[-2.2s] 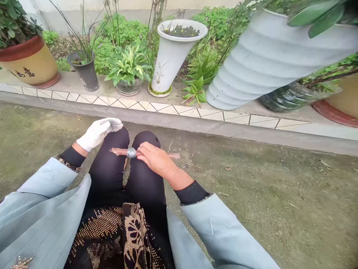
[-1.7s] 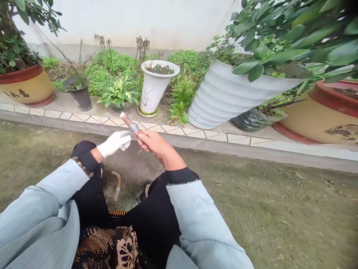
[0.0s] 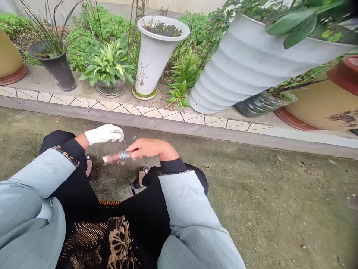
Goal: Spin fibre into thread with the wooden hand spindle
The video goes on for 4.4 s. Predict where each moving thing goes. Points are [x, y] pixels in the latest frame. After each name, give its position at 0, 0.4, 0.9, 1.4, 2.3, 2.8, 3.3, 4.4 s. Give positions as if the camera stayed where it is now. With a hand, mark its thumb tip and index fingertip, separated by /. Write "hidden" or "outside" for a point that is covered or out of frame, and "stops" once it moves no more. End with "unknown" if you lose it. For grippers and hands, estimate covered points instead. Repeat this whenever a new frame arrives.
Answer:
wooden stick wound with grey thread: [125, 155] [130, 133] [142, 117] [121, 153] [125, 135] [131, 137] [140, 123] [124, 135]
curved wooden hand spindle: [121, 162] [112, 161] [110, 161] [110, 161] [112, 157] [113, 160] stops
left hand: [123, 138]/[121, 141] [123, 146]/[121, 150] [122, 150]/[120, 154] [120, 138]/[119, 142] [122, 144]/[122, 147] [119, 142]/[119, 146] [121, 149]/[120, 154] [120, 140]/[119, 143]
right hand: [133, 157]/[132, 160] [132, 138]/[134, 141] [140, 122]/[140, 126] [127, 158]/[130, 159] [128, 142]/[128, 143] [132, 142]/[134, 142] [142, 128]/[142, 130] [127, 143]/[127, 145]

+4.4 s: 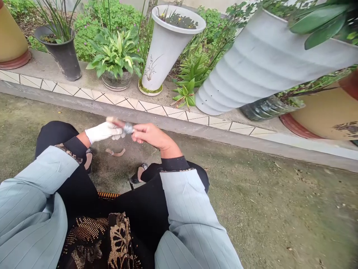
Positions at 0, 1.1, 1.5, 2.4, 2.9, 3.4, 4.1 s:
wooden stick wound with grey thread: [129, 129] [140, 128] [143, 119] [133, 125] [135, 123] [141, 121] [149, 115]
left hand: [124, 134]/[123, 137] [125, 128]/[131, 133] [124, 141]/[131, 138] [129, 136]/[126, 136] [128, 138]/[127, 137] [125, 137]/[125, 136] [127, 140]/[128, 144]
right hand: [131, 136]/[131, 139] [141, 133]/[144, 137] [142, 126]/[143, 127] [126, 132]/[127, 126] [129, 130]/[132, 115] [132, 129]/[135, 118] [137, 120]/[141, 116]

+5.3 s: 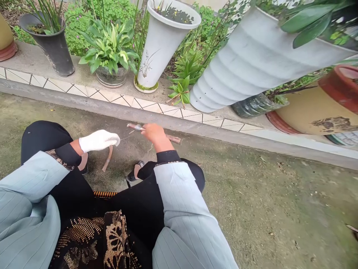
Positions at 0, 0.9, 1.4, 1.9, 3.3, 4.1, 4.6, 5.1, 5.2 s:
wooden stick wound with grey thread: [139, 128] [122, 157] [133, 120] [133, 117] [130, 142] [130, 140] [165, 96] [131, 139] [136, 128]
curved wooden hand spindle: [109, 155] [108, 155] [113, 153] [105, 146] hidden [112, 136] [113, 132] [121, 129] [118, 126]
left hand: [116, 143]/[116, 146] [121, 141]/[119, 144] [124, 142]/[122, 145] [124, 128]/[123, 133] [129, 130]/[126, 135] [127, 128]/[123, 132] [131, 129]/[128, 135] [126, 113]/[123, 118] [126, 114]/[124, 119]
right hand: [142, 133]/[143, 132] [132, 158]/[131, 159] [134, 126]/[135, 128] [136, 124]/[135, 127] [137, 146]/[137, 148] [139, 142]/[137, 145] [159, 101]/[155, 107] [138, 143]/[137, 146] [140, 131]/[139, 133]

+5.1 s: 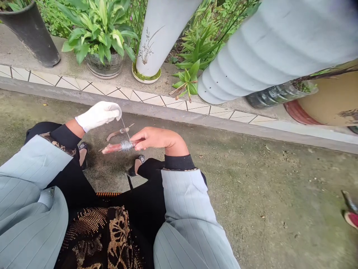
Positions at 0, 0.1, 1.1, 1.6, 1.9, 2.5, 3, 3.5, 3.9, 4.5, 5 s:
wooden stick wound with grey thread: [128, 145] [133, 134] [146, 105] [131, 130] [144, 107] [155, 100] [129, 147] [141, 118] [143, 101] [129, 145] [141, 115]
curved wooden hand spindle: [116, 133] [113, 130] [109, 142] [113, 143] [113, 142] [113, 140] [115, 139] [119, 141] [118, 140] [114, 139] [123, 145]
left hand: [121, 115]/[119, 120] [122, 116]/[119, 121] [127, 135]/[124, 139] [127, 130]/[123, 133] [128, 134]/[125, 138] [128, 130]/[124, 135] [125, 129]/[122, 132] [127, 136]/[125, 139] [129, 126]/[126, 129] [124, 128]/[122, 130] [130, 136]/[125, 140]
right hand: [135, 150]/[135, 152] [137, 139]/[137, 139] [145, 112]/[145, 116] [137, 137]/[136, 138] [144, 115]/[144, 118] [153, 108]/[151, 112] [139, 147]/[138, 149] [142, 125]/[144, 126] [141, 115]/[140, 118] [138, 146]/[138, 149] [143, 122]/[144, 123]

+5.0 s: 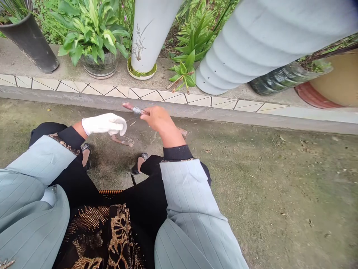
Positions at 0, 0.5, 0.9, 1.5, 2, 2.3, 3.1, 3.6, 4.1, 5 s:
wooden stick wound with grey thread: [138, 111] [146, 91] [131, 132] [134, 127] [139, 104] [126, 146] [131, 131] [136, 98] [126, 143] [124, 124]
curved wooden hand spindle: [121, 140] [124, 142] [125, 144] [123, 142] [122, 142] [120, 140] [122, 142] [122, 143] [130, 148] [120, 146]
left hand: [126, 130]/[122, 135] [125, 128]/[122, 132] [121, 125]/[118, 128] [123, 129]/[120, 133] [126, 131]/[123, 135] [124, 135]/[119, 138] [123, 127]/[120, 130] [124, 127]/[121, 132] [123, 133]/[119, 137] [115, 124]/[114, 128]
right hand: [141, 118]/[142, 119] [142, 102]/[142, 106] [138, 135]/[137, 137] [141, 131]/[141, 132] [140, 112]/[140, 114] [135, 146]/[136, 149] [138, 135]/[139, 136] [137, 109]/[134, 111] [134, 145]/[134, 146] [128, 135]/[127, 135]

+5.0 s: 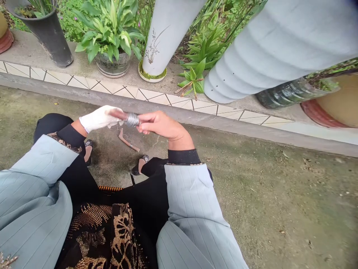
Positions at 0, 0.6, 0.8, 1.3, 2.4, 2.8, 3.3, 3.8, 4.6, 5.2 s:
wooden stick wound with grey thread: [133, 120] [117, 153] [136, 108] [116, 150] [137, 116] [118, 151] [130, 123] [133, 111] [121, 124] [122, 147]
curved wooden hand spindle: [126, 142] [117, 140] [120, 149] [110, 155] [112, 144] [115, 142] [120, 138] [112, 145] [112, 143] [115, 142]
left hand: [124, 120]/[122, 124] [114, 136]/[110, 139] [117, 138]/[114, 143] [115, 139]/[112, 142] [118, 143]/[113, 147] [113, 132]/[111, 135] [119, 142]/[115, 146] [120, 135]/[117, 139] [118, 130]/[115, 134] [116, 133]/[113, 136]
right hand: [136, 130]/[135, 131] [127, 153]/[128, 155] [133, 120]/[133, 124] [125, 151]/[126, 153] [138, 122]/[140, 125] [126, 153]/[127, 154] [134, 130]/[136, 130] [132, 124]/[131, 128] [124, 133]/[128, 137] [129, 149]/[132, 151]

